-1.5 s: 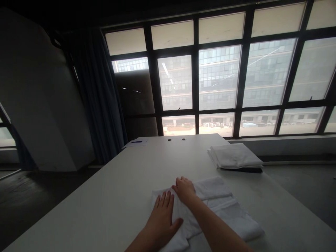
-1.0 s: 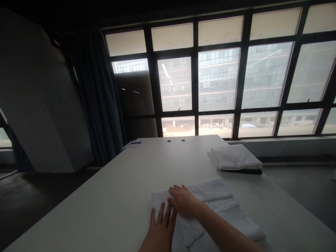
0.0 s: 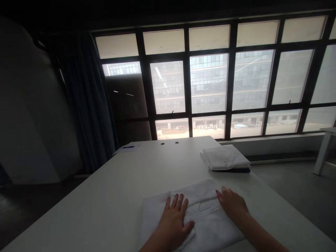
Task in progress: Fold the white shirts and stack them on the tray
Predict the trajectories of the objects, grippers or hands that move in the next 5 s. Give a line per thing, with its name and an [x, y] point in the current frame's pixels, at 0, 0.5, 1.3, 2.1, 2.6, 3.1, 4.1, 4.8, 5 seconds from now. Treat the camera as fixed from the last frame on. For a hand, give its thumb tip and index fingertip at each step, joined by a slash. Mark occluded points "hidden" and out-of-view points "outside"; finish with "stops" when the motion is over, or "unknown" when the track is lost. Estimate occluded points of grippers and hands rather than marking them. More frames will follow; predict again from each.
white shirt: [193, 217] [195, 216] [195, 216] [193, 217] [187, 219] [186, 218] [186, 218] [185, 220] [186, 208]
left hand: [194, 221]/[189, 199] [194, 223]/[190, 201] [193, 228]/[187, 199] [192, 206]/[193, 187] [159, 191]/[162, 187] unknown
right hand: [219, 191]/[224, 195] [219, 189]/[219, 191] [216, 192]/[212, 183] [186, 177]/[186, 165] [170, 214]/[165, 197] [161, 214]/[157, 206] [190, 183]/[191, 184] [174, 204]/[172, 191] [183, 189]/[180, 180]

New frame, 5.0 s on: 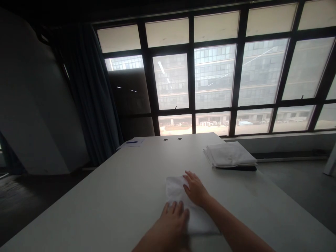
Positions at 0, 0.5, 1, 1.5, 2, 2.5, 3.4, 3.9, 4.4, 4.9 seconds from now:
white shirt: [189, 206] [189, 202] [186, 204] [186, 204] [187, 202] [186, 205] [181, 207] [184, 208] [185, 208] [179, 206]
left hand: [193, 249]/[193, 210] [188, 230]/[193, 224] [173, 230]/[170, 235] [166, 225]/[165, 235] [188, 233]/[192, 218] [184, 229]/[181, 200] [163, 184]/[165, 178] [186, 188]/[186, 179] [184, 192]/[179, 180] [170, 188]/[167, 179]
right hand: [186, 186]/[183, 177] [204, 206]/[207, 208] [217, 235]/[205, 225] [219, 235]/[206, 232] [203, 232]/[202, 234] unknown

